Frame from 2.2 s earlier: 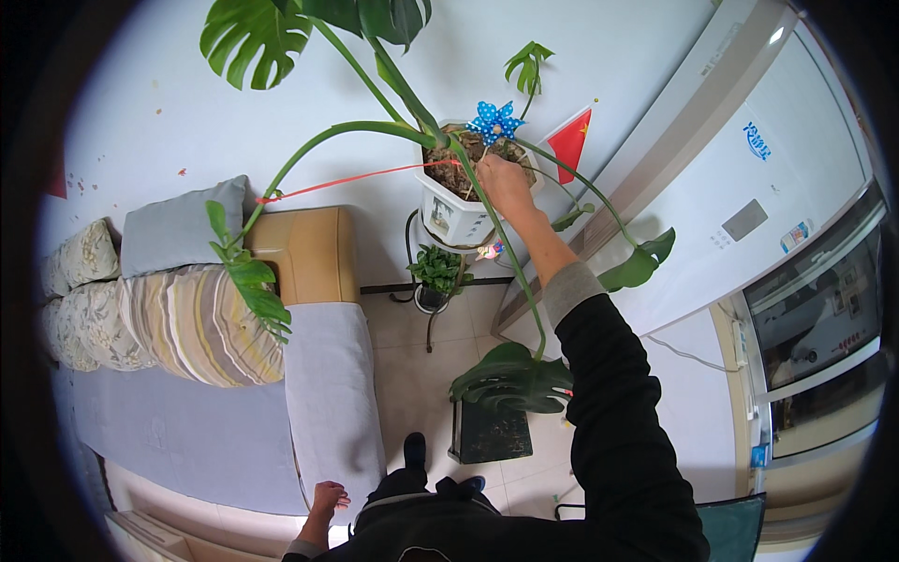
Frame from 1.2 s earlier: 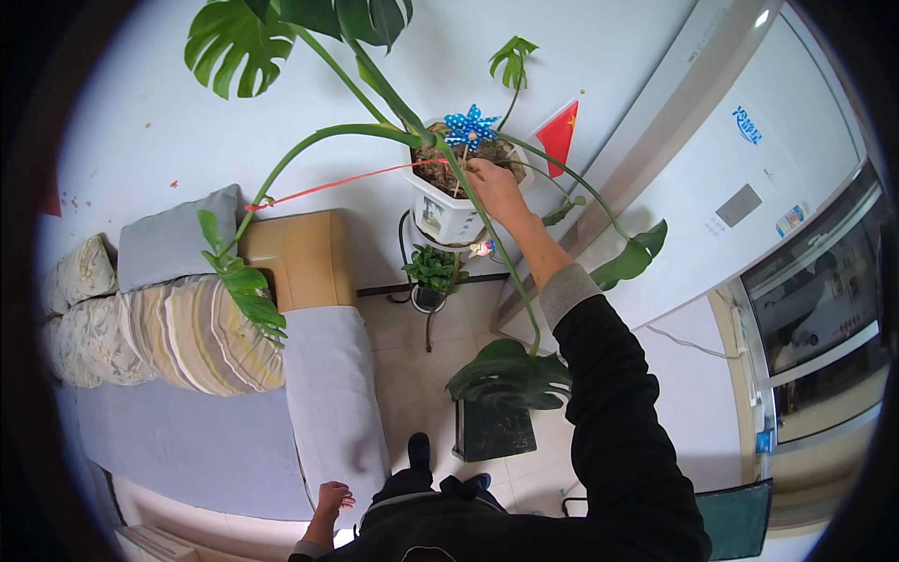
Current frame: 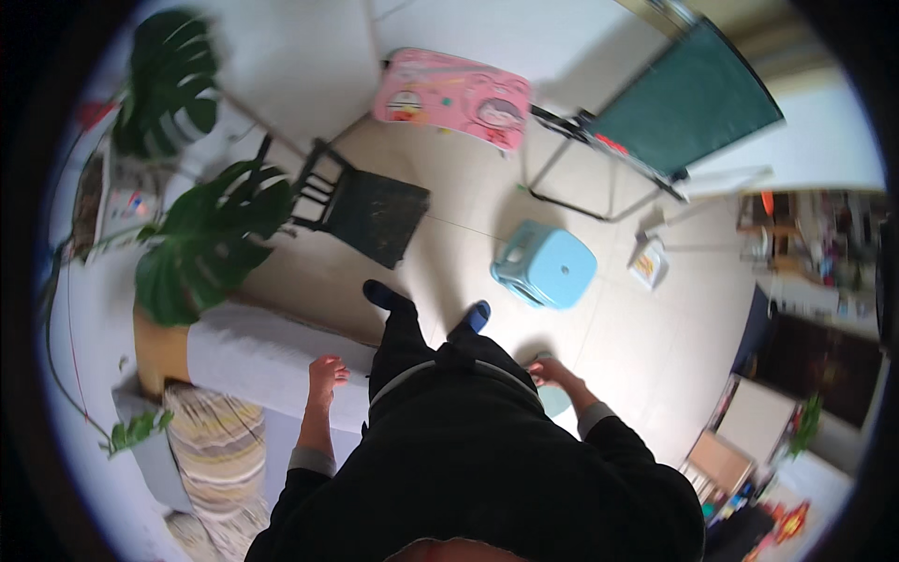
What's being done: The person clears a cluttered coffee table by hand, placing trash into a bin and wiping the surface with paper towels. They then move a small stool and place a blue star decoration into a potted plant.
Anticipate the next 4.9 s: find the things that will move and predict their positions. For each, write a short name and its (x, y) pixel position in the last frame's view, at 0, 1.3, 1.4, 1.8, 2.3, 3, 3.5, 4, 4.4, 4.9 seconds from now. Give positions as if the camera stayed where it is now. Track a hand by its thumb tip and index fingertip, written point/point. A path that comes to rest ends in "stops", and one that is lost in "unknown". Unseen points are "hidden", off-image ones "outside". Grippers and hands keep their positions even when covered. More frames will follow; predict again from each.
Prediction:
dark green wooden chair: (368, 211) (368, 211) (368, 211) (368, 211) (368, 211) (368, 211) (368, 211) (374, 223) (377, 269) (397, 369)
left hand: (339, 360)/(340, 358) (519, 286)/(515, 288) (509, 278)/(504, 278) (448, 283)/(444, 277) (445, 323)/(436, 324) (391, 397)/(391, 397) (376, 365)/(368, 367) (378, 369)/(363, 368) (375, 371)/(368, 371) (393, 408)/(389, 384)
right hand: (528, 372)/(527, 372) (570, 328)/(563, 326) (562, 329)/(555, 327) (546, 276)/(549, 279) (560, 278)/(556, 277) (527, 290)/(522, 288) (362, 157)/(352, 149) (328, 188)/(320, 179) (375, 229)/(361, 236) (314, 228)/(262, 205)

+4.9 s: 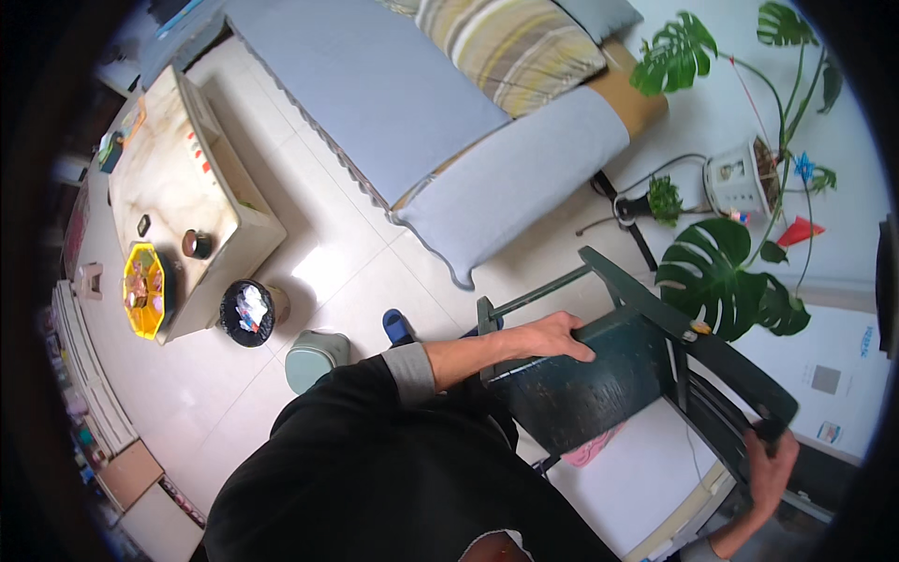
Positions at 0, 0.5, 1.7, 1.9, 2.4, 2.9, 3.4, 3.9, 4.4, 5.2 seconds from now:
dark green wooden chair: (611, 372) (560, 190) (398, 108) stops
light blue plastic stool: (442, 423) (442, 423) (442, 423) (442, 423) (442, 423) (449, 428) (484, 416) (570, 308) (430, 5) (415, 24)
left hand: (593, 354)/(584, 344) (551, 181)/(529, 164) (399, 94)/(385, 90) (390, 92)/(378, 90) (376, 171)/(377, 166) (347, 303)/(342, 299) (477, 388)/(489, 376) (505, 397)/(523, 361) (391, 99)/(390, 82) (331, 99)/(336, 97)
right hand: (752, 441)/(762, 426) (789, 338)/(795, 317) (451, 425)/(449, 422) (458, 408)/(456, 407) (414, 443)/(413, 440) (452, 437)/(438, 440) (476, 446)/(459, 450) (494, 415)/(493, 401) (442, 419)/(440, 414) (483, 396)/(480, 394)

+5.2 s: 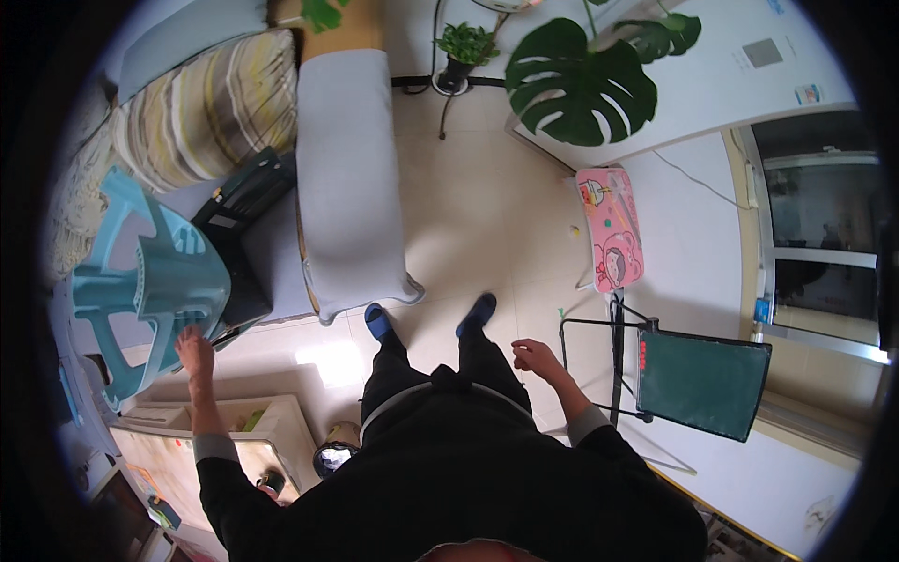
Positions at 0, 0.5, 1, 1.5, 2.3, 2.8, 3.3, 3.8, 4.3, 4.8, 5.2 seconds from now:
light blue plastic stool: (152, 281) (138, 249) stops
left hand: (198, 339)/(197, 333) (339, 364)/(338, 369) (668, 203)/(672, 213) (691, 232)/(690, 239) (664, 250)/(663, 256) (587, 189)/(583, 184) (577, 169)/(573, 160) (581, 169)/(581, 165) (586, 169)/(588, 168) (532, 143)/(530, 142) (475, 156)/(473, 147)
right hand: (515, 349)/(513, 347) (566, 295)/(559, 294) (674, 227)/(663, 218) (694, 250)/(688, 245) (647, 279)/(643, 282) (589, 297)/(583, 298) (607, 288)/(601, 288) (607, 292)/(601, 292) (608, 294)/(602, 293) (565, 286)/(561, 289) (571, 228)/(574, 226)

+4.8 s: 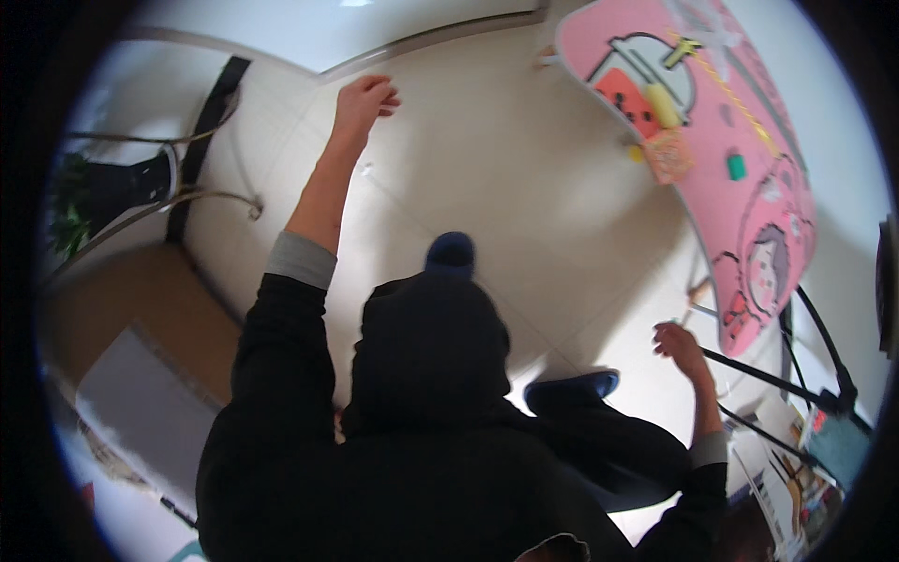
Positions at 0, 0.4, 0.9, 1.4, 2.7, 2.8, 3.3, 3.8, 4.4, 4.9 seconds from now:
small orange card box: (669, 156) (669, 156) (669, 156) (665, 153) (729, 130) stops
pale yellow cylinder: (662, 105) (662, 105) (662, 105) (662, 105) (694, 106) (702, 106) (754, 106) (741, 77) (757, 110) (757, 110)
small yellow and green piece: (636, 153) (636, 153) (581, 241) (750, 144) (778, 116) (774, 114) (782, 123) stops
left hand: (388, 84)/(391, 79) (347, 186)/(335, 169) (389, 189)/(394, 183) (649, 161)/(664, 133) (661, 98)/(658, 87) (669, 97)/(667, 86) (723, 81)/(729, 77) (700, 40)/(706, 40) (726, 63)/(726, 62) (670, 21)/(675, 0)
right hand: (663, 335)/(657, 332) (634, 168)/(637, 158) (569, 252)/(562, 235) (734, 147)/(739, 116) (765, 113)/(780, 99) (758, 110)/(774, 93) (790, 237)/(793, 221) (733, 323)/(745, 314) (738, 322)/(747, 313) (785, 217)/(793, 202)

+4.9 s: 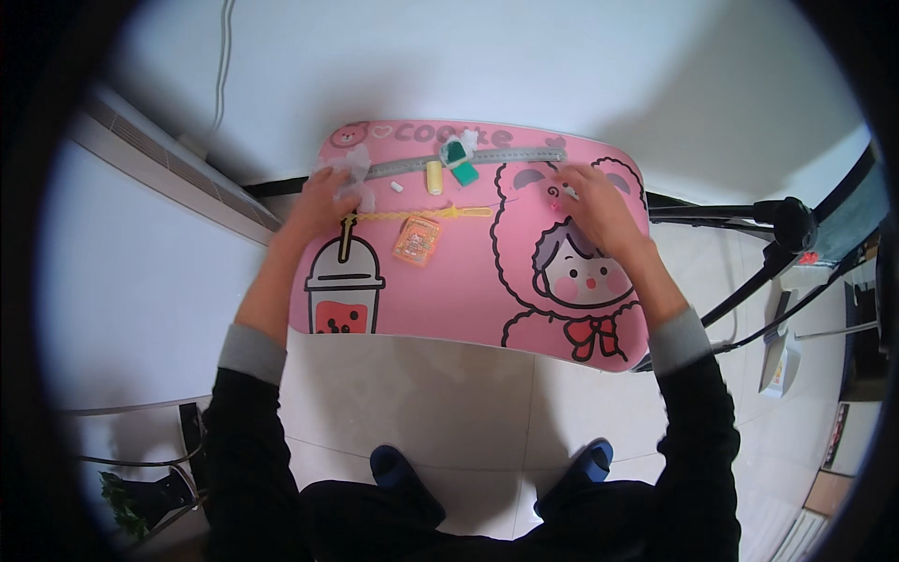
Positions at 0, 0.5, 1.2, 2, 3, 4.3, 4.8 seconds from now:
steel ruler: (464, 159) (446, 168) (469, 141) (494, 147) stops
small green block: (465, 173) (465, 173) (465, 173) (465, 173) (458, 160) (486, 359) (494, 363)
crumpled clear plastic wrapper: (351, 174) (346, 183) (343, 181) (392, 154) stops
left hand: (351, 195)/(344, 171) (352, 212)/(344, 190) (348, 208)/(341, 187) (419, 206)/(414, 179) (447, 159)/(455, 141) (486, 364)/(489, 350) (496, 369)/(499, 354)
right hand: (566, 200)/(558, 179) (530, 178)/(529, 168) (570, 162)/(549, 151) (553, 209)/(553, 204) (611, 427)/(605, 423) (593, 369)/(597, 362) (588, 363)/(590, 361)

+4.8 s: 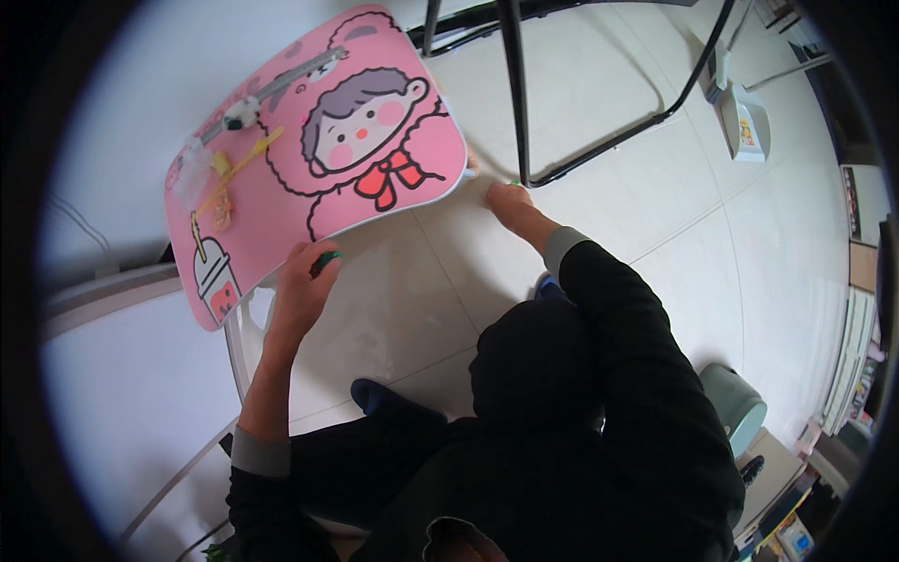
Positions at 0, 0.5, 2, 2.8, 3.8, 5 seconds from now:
small green block: (324, 261) (324, 262) (383, 318) hidden hidden hidden
left hand: (334, 265)/(332, 250) (334, 266)/(331, 253) (392, 301)/(391, 314) (390, 305)/(388, 317) (394, 298)/(390, 308) (397, 300)/(392, 310)
right hand: (497, 202)/(499, 200) (516, 221)/(521, 224) (613, 159)/(615, 156) (605, 134)/(605, 132) (642, 220)/(637, 215) (617, 216)/(615, 216)

